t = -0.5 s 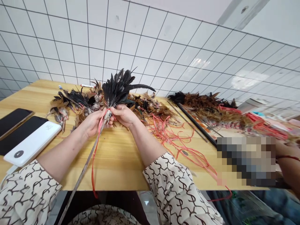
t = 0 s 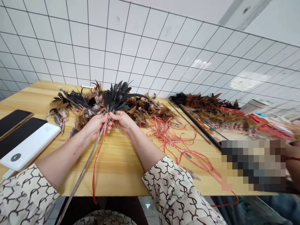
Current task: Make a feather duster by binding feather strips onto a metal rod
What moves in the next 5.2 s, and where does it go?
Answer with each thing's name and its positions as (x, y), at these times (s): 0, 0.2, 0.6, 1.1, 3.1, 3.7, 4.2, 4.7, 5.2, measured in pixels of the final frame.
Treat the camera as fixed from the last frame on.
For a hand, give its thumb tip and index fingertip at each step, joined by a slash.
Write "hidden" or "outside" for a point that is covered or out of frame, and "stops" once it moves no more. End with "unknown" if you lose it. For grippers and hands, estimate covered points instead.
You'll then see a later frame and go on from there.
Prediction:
metal rod with black feather head: (106, 120) (104, 121) (103, 123) (108, 121) (100, 119) (94, 111) (97, 112) (88, 108) (83, 108)
red plastic string: (96, 157) (95, 158) (94, 160) (97, 158) (85, 151) (83, 151) (83, 151) (81, 147) (79, 148)
small black feather tuft: hidden hidden hidden hidden hidden hidden hidden (108, 94) (114, 81)
left hand: (111, 114)/(111, 119) (112, 113)/(109, 119) (113, 114)/(107, 122) (114, 113)/(110, 122) (106, 108)/(104, 116) (100, 102)/(100, 112) (100, 102)/(99, 110) (93, 101)/(94, 106) (89, 101)/(90, 105)
right hand: (107, 113)/(109, 117) (107, 111)/(109, 119) (104, 116)/(106, 121) (108, 112)/(108, 122) (107, 122)/(105, 123) unknown

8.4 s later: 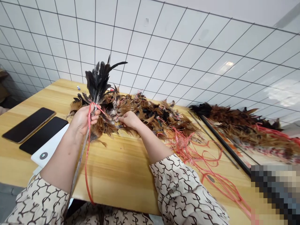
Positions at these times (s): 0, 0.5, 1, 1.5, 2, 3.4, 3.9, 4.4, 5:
metal rod with black feather head: (92, 109) (100, 115) (103, 117) (106, 119) (106, 118) (108, 118) (109, 118) (109, 118) (105, 115)
red plastic string: (87, 156) (90, 158) (91, 159) (92, 161) (94, 160) (96, 160) (98, 160) stops
brown feather strip: hidden hidden (127, 107) (119, 103) (120, 103) (116, 103) (117, 102) (116, 102) (112, 100)
left hand: (97, 105)/(100, 107) (105, 109)/(107, 112) (109, 111)/(110, 114) (114, 113)/(111, 117) (117, 113)/(111, 118) (118, 115)/(112, 122) (119, 119)/(112, 120) (112, 116)/(112, 120) (110, 113)/(108, 118)

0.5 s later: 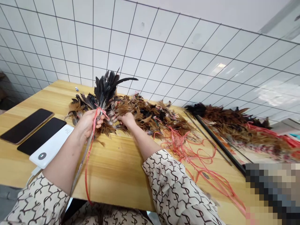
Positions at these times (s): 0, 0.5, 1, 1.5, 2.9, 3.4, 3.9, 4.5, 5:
metal rod with black feather head: (98, 115) (101, 117) (104, 119) (104, 118) (106, 118) (107, 118) (107, 118) (103, 115) (100, 114)
red plastic string: (88, 157) (89, 159) (90, 160) (92, 159) (95, 159) (96, 159) (97, 158) (97, 157) (99, 156)
brown feather strip: hidden (125, 107) (117, 103) (117, 103) (114, 103) (115, 102) (114, 103) (110, 100) (104, 97)
left hand: (103, 109)/(105, 112) (107, 111)/(108, 114) (112, 113)/(109, 117) (115, 112)/(109, 118) (115, 114)/(110, 122) (117, 119)/(110, 120) (110, 116)/(110, 120) (108, 113)/(106, 118) (104, 110)/(104, 116)

